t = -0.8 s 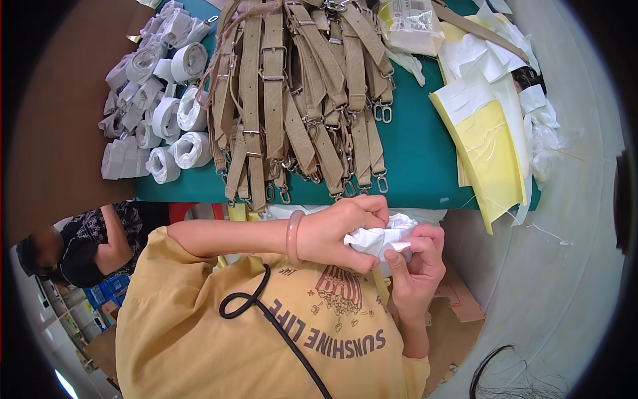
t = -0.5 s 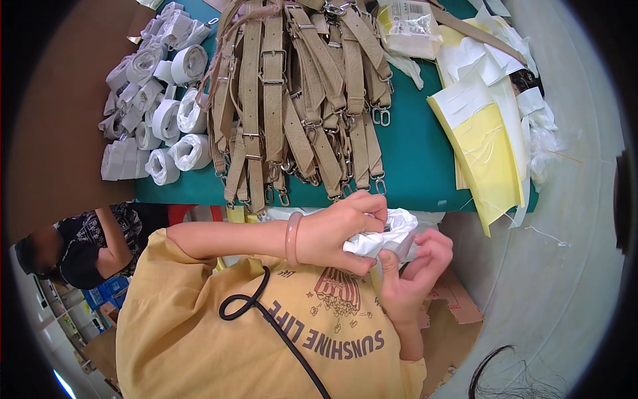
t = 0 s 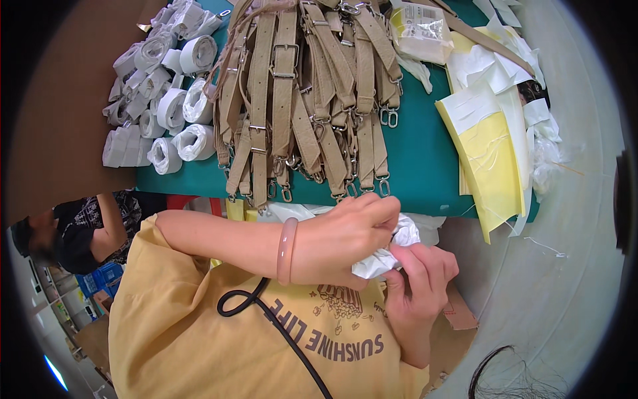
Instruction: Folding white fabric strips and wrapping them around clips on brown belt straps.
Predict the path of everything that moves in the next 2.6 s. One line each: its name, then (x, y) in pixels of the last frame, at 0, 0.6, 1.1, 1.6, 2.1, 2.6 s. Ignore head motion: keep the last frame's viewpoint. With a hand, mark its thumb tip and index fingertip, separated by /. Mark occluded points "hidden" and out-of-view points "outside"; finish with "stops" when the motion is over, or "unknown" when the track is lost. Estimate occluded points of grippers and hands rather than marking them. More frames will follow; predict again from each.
rolled strap in white wrapping: (391, 249) outside hidden hidden hidden hidden
brown strap with metal clip in white sleeve: hidden hidden hidden (404, 220) (473, 283) (524, 360)
left hand: (358, 281)/(377, 247) (215, 14)/outside (204, 38)/(212, 7) (378, 246)/(397, 220) (464, 291)/(466, 278) (527, 351)/(507, 331)
right hand: (386, 267)/(398, 249) (531, 236)/(524, 207) (451, 250)/(450, 258) (438, 233)/(437, 235) (513, 302)/(522, 288) unknown

